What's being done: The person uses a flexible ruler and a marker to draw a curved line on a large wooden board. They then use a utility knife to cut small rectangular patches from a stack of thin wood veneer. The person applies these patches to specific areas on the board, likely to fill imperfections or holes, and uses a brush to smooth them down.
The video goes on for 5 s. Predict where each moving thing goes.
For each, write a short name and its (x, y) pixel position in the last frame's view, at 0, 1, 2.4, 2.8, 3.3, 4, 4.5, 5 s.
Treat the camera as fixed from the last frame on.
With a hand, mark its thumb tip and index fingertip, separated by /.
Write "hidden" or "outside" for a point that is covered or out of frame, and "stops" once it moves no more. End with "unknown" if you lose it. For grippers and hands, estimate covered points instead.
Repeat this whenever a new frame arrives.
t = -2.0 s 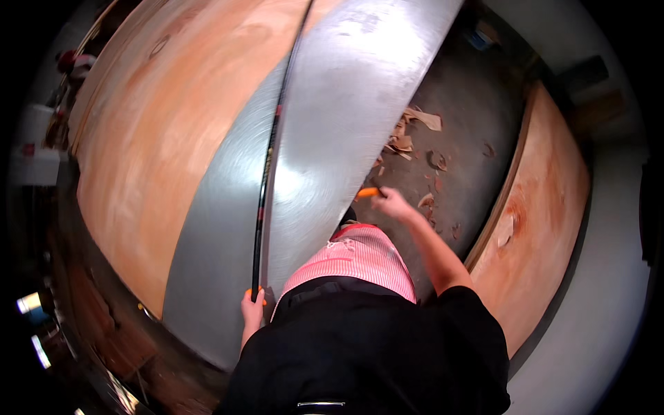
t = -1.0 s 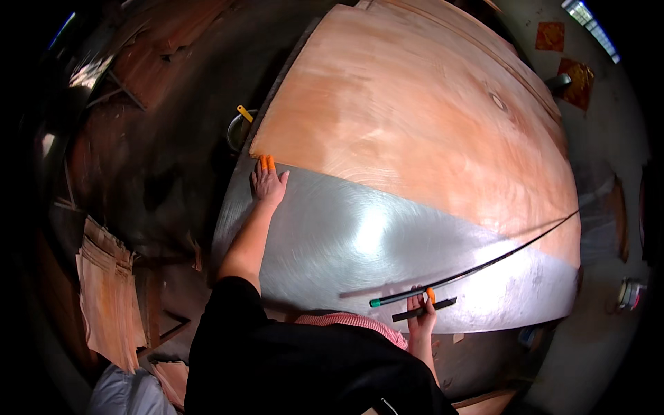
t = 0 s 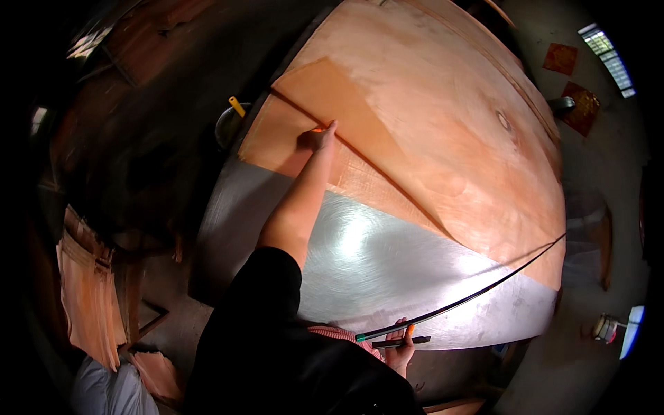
long black flexible rod with green tip: (479, 292) (474, 305) (481, 243) (460, 189) stops
black utility knife: (402, 342) (402, 348) (400, 339) (442, 351) (508, 317) (518, 313) (509, 322) (487, 354)
large thin wood veneer sheet: (425, 140) (432, 165) (434, 223) (434, 223) (469, 228) (481, 237) (477, 241) (483, 254)
left hand: (331, 124)/(321, 129) (323, 174)/(323, 177) (342, 218)/(344, 204) (404, 329)/(405, 328) (415, 329)/(415, 337) (402, 330)/(405, 332) (381, 330)/(382, 330) (342, 333)/(346, 332)
right hand: (411, 330)/(407, 321) (412, 341)/(410, 329) (396, 339)/(391, 332) (447, 346)/(447, 339) (514, 308)/(509, 311) (524, 305)/(520, 306) (515, 315)/(511, 316) (493, 347)/(489, 346)

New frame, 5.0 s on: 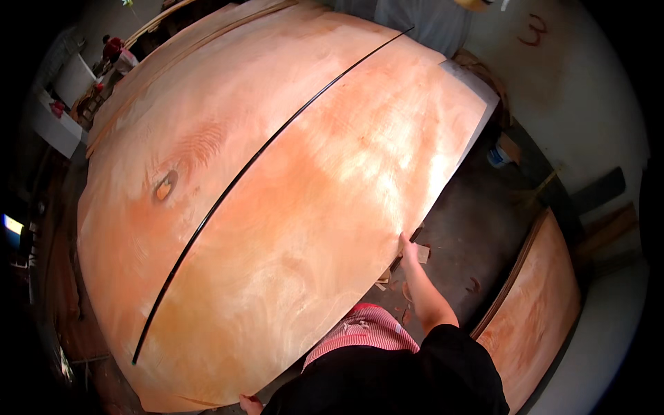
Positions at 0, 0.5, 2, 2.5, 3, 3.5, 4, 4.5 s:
black utility knife: (408, 247) (403, 252) hidden (449, 152) (390, 311) (407, 265) (399, 309) (394, 368)
large thin wood veneer sheet: (265, 202) (261, 205) (245, 218) (245, 218) (245, 218) (245, 218) (245, 218) (238, 237)
long white tape strip: hidden hidden hidden (479, 39) (444, 116) (435, 120) (453, 106) (453, 106)
left hand: (238, 389)/(241, 386) (234, 395)/(239, 392) (330, 388)/(326, 388) (316, 339)/(307, 333) (417, 256)/(404, 256) (390, 251)/(392, 251) (277, 292)/(250, 280) (224, 397)/(208, 402)
right hand: (403, 232)/(399, 236) (391, 246)/(393, 252) unknown

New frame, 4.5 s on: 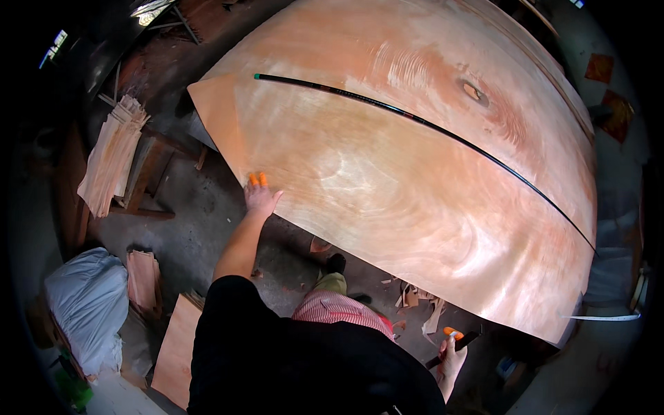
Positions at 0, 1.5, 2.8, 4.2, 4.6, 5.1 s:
black utility knife: (452, 350) (280, 227) (194, 176) (256, 119) (261, 121) (253, 147)
large thin wood veneer sheet: (420, 161) (365, 137) (367, 133) (338, 124) stops
short piece of white tape: hidden hidden (196, 165) (259, 109) (262, 112) (263, 134)
left hand: (282, 191)/(262, 172) (209, 154)/(214, 161) (239, 126)/(252, 109) (239, 115)/(254, 101) (240, 118)/(255, 104) (253, 112)/(266, 102)
right hand: (452, 336)/(450, 332) (275, 217)/(276, 221) (190, 169)/(195, 172) (255, 110)/(252, 114) (256, 122)/(257, 126) (254, 137)/(250, 142)

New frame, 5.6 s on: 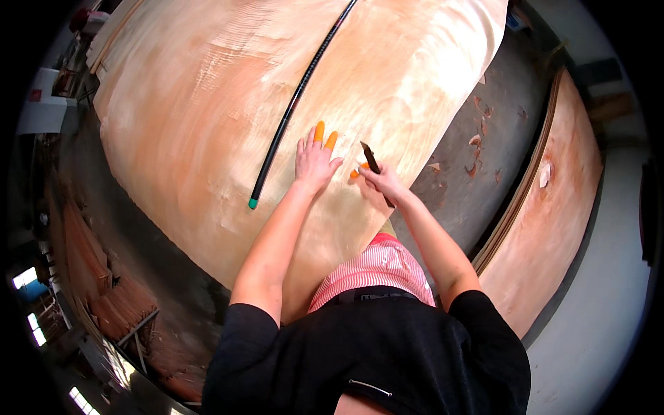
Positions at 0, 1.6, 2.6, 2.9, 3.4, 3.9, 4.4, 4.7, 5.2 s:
black utility knife: (376, 171) (356, 118) (346, 116) (360, 120) (412, 120) (392, 174) (369, 163) (334, 141) (333, 138)
short piece of white tape: (361, 160) (336, 121) (336, 116) (349, 128) (391, 114) (369, 162) (344, 159) (322, 149) (321, 148)
left hand: (340, 159)/(330, 137) (345, 154)/(334, 131) (348, 149)/(335, 122) (352, 149)/(339, 121) (316, 136)/(311, 131) (325, 180)/(317, 156) stops
right hand: (360, 170)/(360, 174) (345, 125)/(347, 131) (343, 125)/(348, 132) (356, 129)/(357, 134) (400, 118)/(401, 127) (380, 169)/(375, 176) (355, 162)/(354, 168) (330, 151)/(334, 156) (328, 150)/(335, 157)

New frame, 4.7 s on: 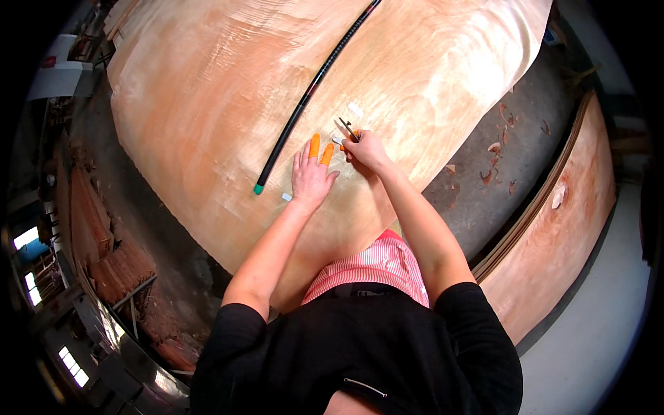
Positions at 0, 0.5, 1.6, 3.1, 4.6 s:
black utility knife: (351, 133) (350, 130) (353, 133) (384, 124) (348, 158)
short piece of white tape: (337, 139) (336, 139) (338, 138) (372, 132) hidden
left hand: (337, 174)/(330, 147) (337, 173)/(329, 148) (338, 171)/(331, 150) (343, 165)/(334, 142) (331, 183)/(321, 158)
right hand: (346, 143)/(349, 149) (344, 141)/(349, 150) (344, 141)/(350, 149) (384, 133)/(388, 136) (356, 162)/(361, 163)

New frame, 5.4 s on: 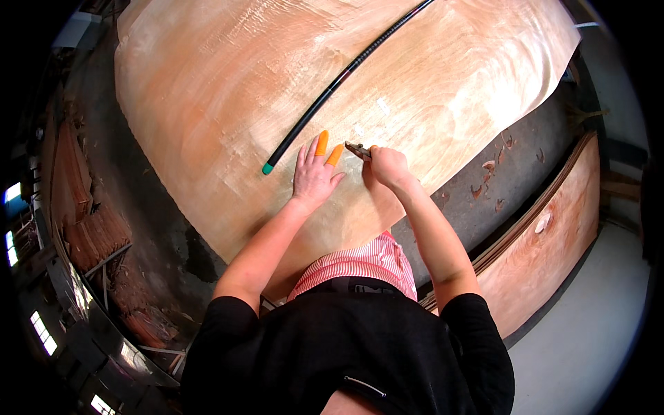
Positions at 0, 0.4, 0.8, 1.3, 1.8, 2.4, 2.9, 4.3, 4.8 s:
black utility knife: (362, 151) (362, 152) (363, 153) (367, 149) (371, 150) (372, 151) (372, 149) (357, 140) (354, 139)
right hand: (372, 157)/(376, 159) (376, 158)/(377, 160) (376, 158)/(377, 160) (378, 156)/(380, 156) (380, 154)/(382, 156) (379, 152)/(381, 154) (379, 151)/(381, 151) (352, 147)/(358, 157) (349, 146)/(358, 157)

